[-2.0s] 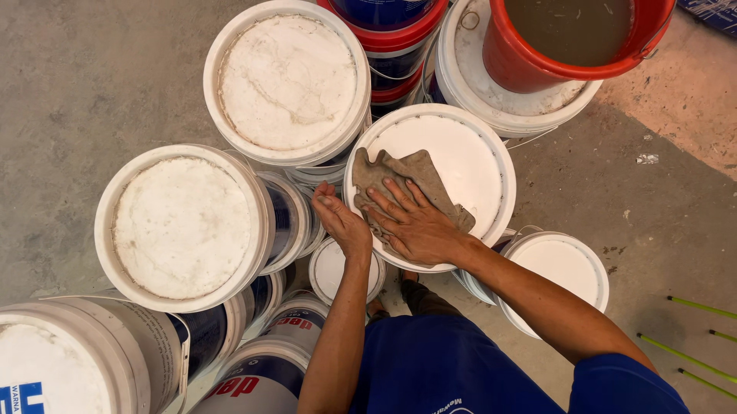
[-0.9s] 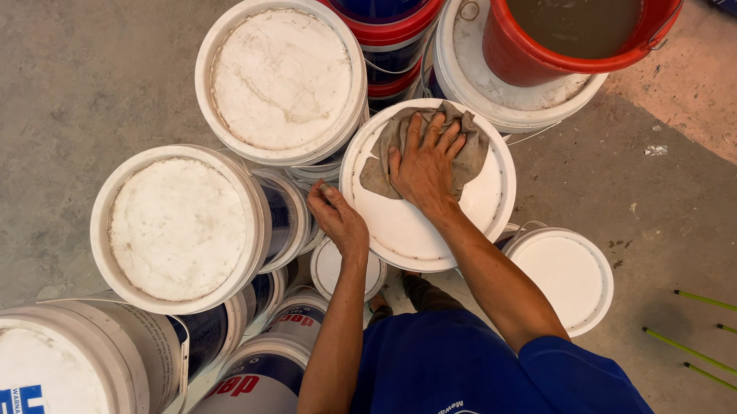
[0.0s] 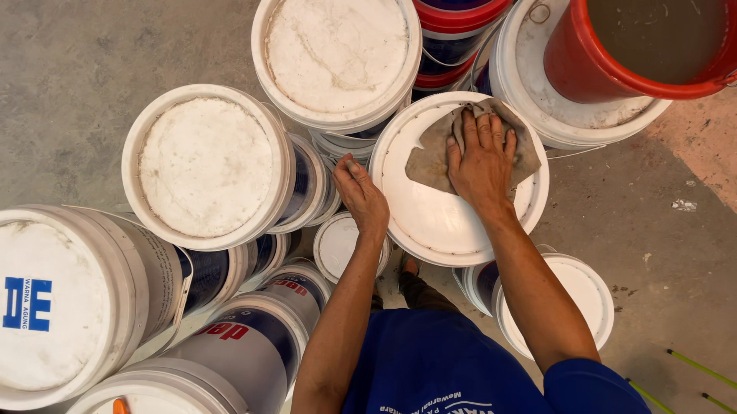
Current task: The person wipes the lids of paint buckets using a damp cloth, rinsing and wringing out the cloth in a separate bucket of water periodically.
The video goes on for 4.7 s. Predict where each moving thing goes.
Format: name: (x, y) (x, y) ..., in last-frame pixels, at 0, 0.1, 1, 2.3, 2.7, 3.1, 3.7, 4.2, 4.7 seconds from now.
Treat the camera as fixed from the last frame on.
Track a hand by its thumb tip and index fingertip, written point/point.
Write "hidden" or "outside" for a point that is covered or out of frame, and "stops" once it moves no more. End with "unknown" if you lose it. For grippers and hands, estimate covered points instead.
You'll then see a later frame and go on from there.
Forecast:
grey-brown cloth: (474, 147) (480, 151) (430, 173) (488, 203) (485, 188) (470, 221) (491, 182) (466, 220) (494, 173)
left hand: (351, 163)/(351, 157) (352, 162)/(353, 157) (336, 173)/(348, 158) (376, 157)/(361, 149) (518, 202)/(531, 174) (462, 238)/(497, 243) (519, 197)/(523, 163) (456, 237)/(498, 240) (526, 181)/(520, 145)
right hand: (451, 140)/(465, 113) (459, 142)/(483, 116) (401, 201)/(392, 189) (450, 198)/(498, 181) (548, 263)/(535, 248) (549, 255)/(538, 246) (562, 288)/(557, 275) (540, 270)/(535, 258) (544, 256)/(539, 244)

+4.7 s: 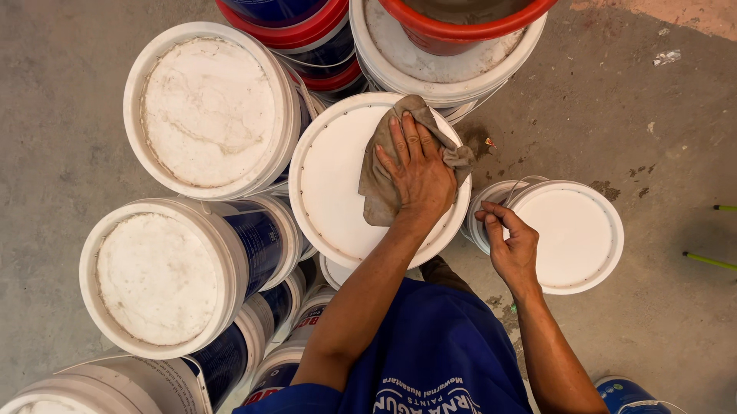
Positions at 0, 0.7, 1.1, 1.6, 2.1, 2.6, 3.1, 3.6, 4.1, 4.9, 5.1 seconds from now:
grey-brown cloth: (409, 159) (395, 239) (364, 240) (322, 246) (308, 212) (323, 240) (300, 196) (381, 248) (422, 201) (425, 187) (418, 179)
left hand: (442, 150)/(417, 121) (400, 261)/(393, 242) (287, 267)/(280, 259) (284, 269)/(280, 261) (288, 279)/(284, 274) (298, 286)/(293, 278) (285, 267)/(288, 245) (309, 255)/(298, 244) (323, 245)/(300, 242) (305, 217)/(289, 214) (304, 218)/(288, 213)
right hand: (491, 216)/(482, 206) (406, 228)/(407, 221) (352, 249)/(329, 248) (314, 276)/(284, 262) (306, 233)/(282, 214) (369, 280)/(341, 270) (299, 214)/(277, 188) (429, 273)/(402, 275) (461, 246)/(451, 214) (447, 197)/(460, 167) (447, 166)/(448, 140)

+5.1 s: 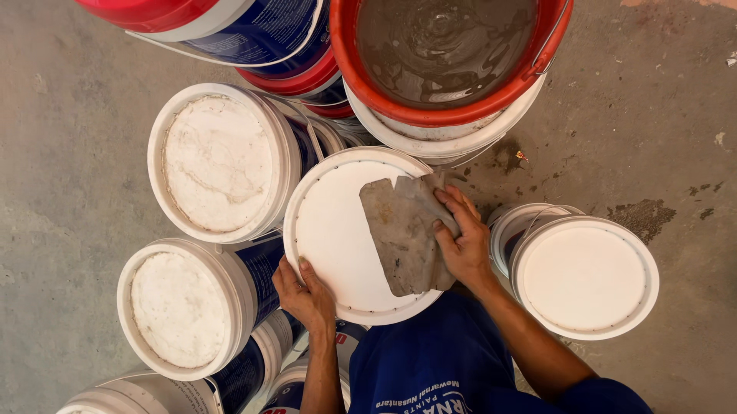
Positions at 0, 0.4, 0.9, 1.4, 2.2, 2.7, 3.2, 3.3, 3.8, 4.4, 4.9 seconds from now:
grey-brown cloth: (409, 232) (403, 227) (378, 199) (385, 174) (319, 194) (294, 249) (313, 202) (300, 233) (312, 282) (366, 294) (323, 245)
left hand: (300, 261)/(287, 254) (303, 261)/(287, 255) (299, 261)/(285, 255) (299, 259)/(284, 253) (288, 268)/(274, 261) (287, 364)/(276, 351) (282, 380)/(279, 363) (284, 372)/(274, 359) (285, 365)/(278, 353) (284, 322)/(277, 312) (279, 308)/(272, 302)
right hand: (439, 220)/(441, 194) (437, 210)/(432, 183) (401, 169)/(388, 153) (349, 149)/(341, 148) (298, 179)/(302, 180) (278, 241)/(290, 240) (286, 206)/(292, 203) (288, 261)/(296, 259) (311, 298)/(315, 291) (377, 320)/(355, 296) (320, 279)/(313, 253)

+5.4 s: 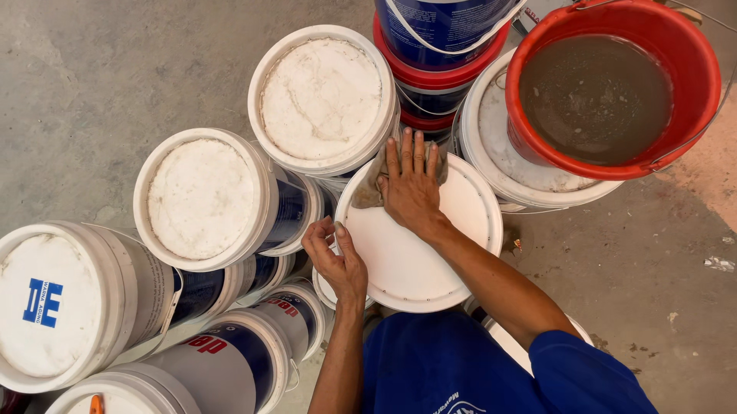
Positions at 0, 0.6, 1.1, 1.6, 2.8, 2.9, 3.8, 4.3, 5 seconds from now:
grey-brown cloth: (397, 175) (455, 202) (378, 274) (454, 209) (408, 198) (402, 223) (399, 281) (322, 145) (306, 95)
left hand: (340, 226)/(330, 222) (307, 237)/(301, 234) (310, 240)/(306, 236) (333, 243)/(327, 239) (318, 262)/(314, 258) (324, 260)/(320, 255) (373, 269)/(350, 238) (289, 101)/(292, 96) (360, 175)/(359, 195)
right hand: (381, 178)/(389, 141) (456, 188)/(460, 170) (377, 305)/(360, 288) (439, 231)/(449, 197) (347, 241)/(349, 202) (357, 278)/(349, 245) (402, 259)/(385, 250) (496, 240)/(511, 226) (481, 248)/(491, 253)

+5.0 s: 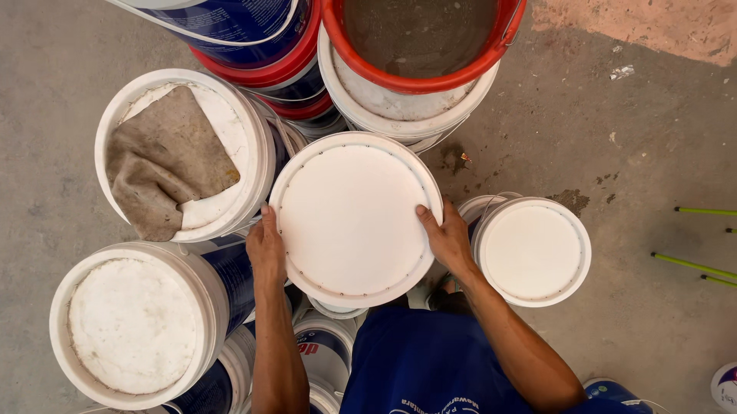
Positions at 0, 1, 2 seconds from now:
paint bucket with clean white lid: (355, 219) (410, 253) (589, 304)
left hand: (268, 207)/(284, 223) (319, 196)/(316, 210) (462, 256)/(468, 272)
right hand: (418, 202)/(432, 198) (499, 220)/(488, 226) (653, 230)/(648, 244)

